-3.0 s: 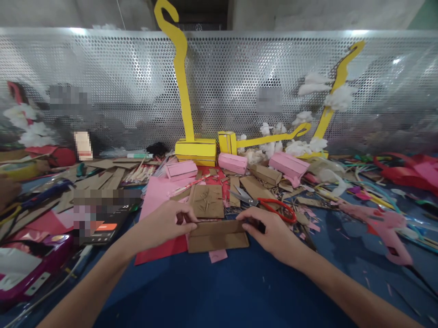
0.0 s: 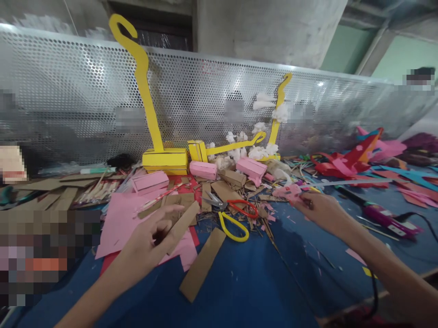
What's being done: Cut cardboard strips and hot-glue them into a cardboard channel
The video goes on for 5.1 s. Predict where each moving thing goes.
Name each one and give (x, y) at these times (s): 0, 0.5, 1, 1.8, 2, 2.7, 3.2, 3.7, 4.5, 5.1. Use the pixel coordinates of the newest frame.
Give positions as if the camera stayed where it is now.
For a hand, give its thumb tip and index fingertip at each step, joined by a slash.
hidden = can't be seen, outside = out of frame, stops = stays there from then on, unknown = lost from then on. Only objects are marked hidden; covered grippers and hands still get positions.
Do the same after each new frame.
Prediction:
narrow brown cardboard strip: (181, 227) (181, 223) (176, 223) (172, 225) stops
pink hot glue gun: (292, 194) (294, 196) (233, 249) (212, 269) (207, 271) (211, 267) (205, 272) (212, 264) (218, 254) (226, 246)
left hand: (181, 230)/(184, 211) (177, 228)/(182, 212) (175, 225)/(180, 211) (174, 225)/(179, 206) (174, 225)/(178, 207) (175, 224)/(179, 206) stops
right hand: (292, 201)/(306, 210) (296, 205)/(303, 214) (235, 261)/(246, 274) (218, 280)/(225, 288) (214, 284)/(222, 297) (218, 278)/(229, 289) (214, 285)/(220, 294) (217, 274)/(235, 289) (223, 264)/(242, 280) (230, 256)/(247, 271)

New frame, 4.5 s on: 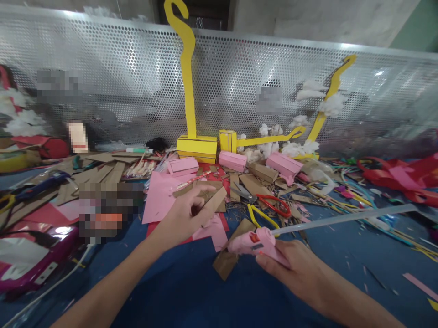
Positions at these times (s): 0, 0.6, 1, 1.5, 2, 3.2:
pink hot glue gun: (258, 243) (264, 238) (266, 235) (262, 239) (264, 235) (272, 222)
right hand: (258, 253)/(276, 273) (263, 247)/(279, 266) (266, 244)/(279, 260) (263, 248)/(280, 267) (265, 244)/(281, 262) (271, 231)/(283, 248)

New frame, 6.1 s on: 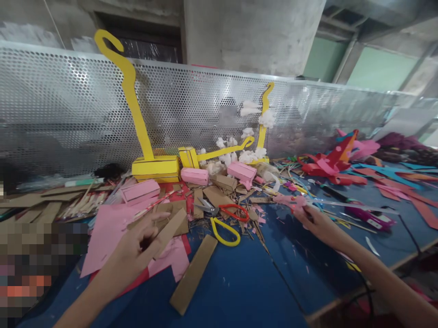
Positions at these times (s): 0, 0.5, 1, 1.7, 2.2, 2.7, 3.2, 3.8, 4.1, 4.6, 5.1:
narrow brown cardboard strip: (167, 234) (167, 234) (175, 235) (184, 237) (185, 247) (186, 249) stops
right hand: (293, 212)/(301, 217) (282, 243)/(282, 242) (201, 267)/(205, 270) (201, 273)/(196, 270) (201, 279)/(194, 268) (201, 279)/(195, 267) (201, 280)/(195, 266) stops

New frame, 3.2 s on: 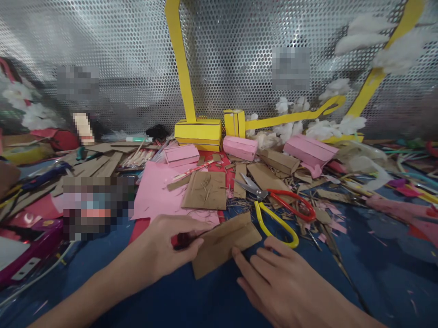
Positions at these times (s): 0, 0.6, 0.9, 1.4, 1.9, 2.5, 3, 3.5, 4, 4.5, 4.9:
narrow brown cardboard strip: (223, 231) (224, 232) (224, 233) (225, 234) (225, 234) (225, 233) (225, 234) (226, 234) (226, 238) (232, 251) (229, 247)
wider brown cardboard strip: (227, 250) (228, 249) (228, 250) (228, 249) (228, 249) (228, 249) (228, 249) (229, 249) (231, 256) (237, 276) (234, 272)
left hand: (199, 238)/(210, 235) (200, 239)/(216, 234) (200, 241)/(217, 237) (199, 244)/(218, 240) (199, 244)/(217, 238) (200, 243)/(216, 237) (200, 243)/(217, 237) (199, 245)/(219, 237) (201, 247)/(218, 241) (204, 262)/(226, 253) (202, 260)/(219, 259)
right hand: (240, 275)/(231, 252) (239, 276)/(232, 254) (238, 277)/(230, 251) (239, 275)/(231, 251) (238, 276)/(231, 252) (241, 274)/(234, 254) (240, 275)/(234, 253) (240, 277)/(234, 254) (250, 290)/(239, 265) outside/(262, 291) (251, 308)/(237, 270)

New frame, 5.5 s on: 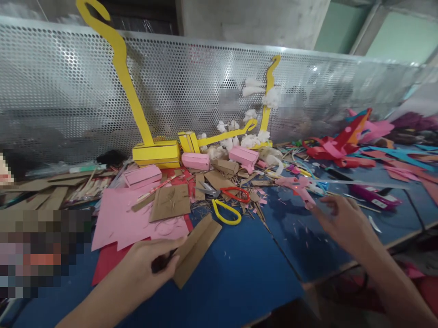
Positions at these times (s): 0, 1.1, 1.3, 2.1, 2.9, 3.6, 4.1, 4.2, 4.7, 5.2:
pink hot glue gun: (298, 186) (285, 180) (295, 176) (217, 277) (211, 292) (211, 294) (209, 297) (209, 297) (212, 294) (218, 281)
left hand: (175, 254)/(188, 243) (173, 257)/(187, 252) (170, 258)/(187, 246) (167, 266)/(184, 258) (168, 264)/(191, 251) (168, 263)/(188, 257) (167, 263)/(191, 251) (167, 264)/(191, 248) (168, 263)/(191, 251) (166, 265)/(190, 253)
right hand: (309, 202)/(317, 201) (285, 182)/(299, 192) (292, 186)/(302, 194) (220, 282)/(222, 283) (218, 279)/(225, 290) (220, 280)/(226, 291) (217, 280)/(219, 289) (217, 279)/(220, 289) (219, 276)/(225, 286) (224, 266)/(228, 276)

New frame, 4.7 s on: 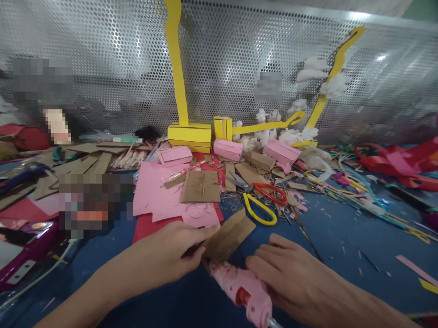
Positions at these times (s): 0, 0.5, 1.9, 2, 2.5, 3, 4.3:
pink hot glue gun: (243, 291) (250, 280) (257, 264) (257, 264) (255, 264) (254, 267) (273, 229)
left hand: (201, 248)/(223, 241) (200, 249)/(222, 244) (198, 250)/(219, 239) (197, 250)/(219, 238) (217, 231)/(217, 232) (226, 222)/(216, 228) (223, 222)/(217, 229)
right hand: (254, 276)/(259, 289) (260, 268)/(263, 279) (270, 262)/(274, 271) (269, 263)/(274, 272) (268, 267)/(271, 272) (268, 266)/(269, 271) (279, 238)/(261, 226)

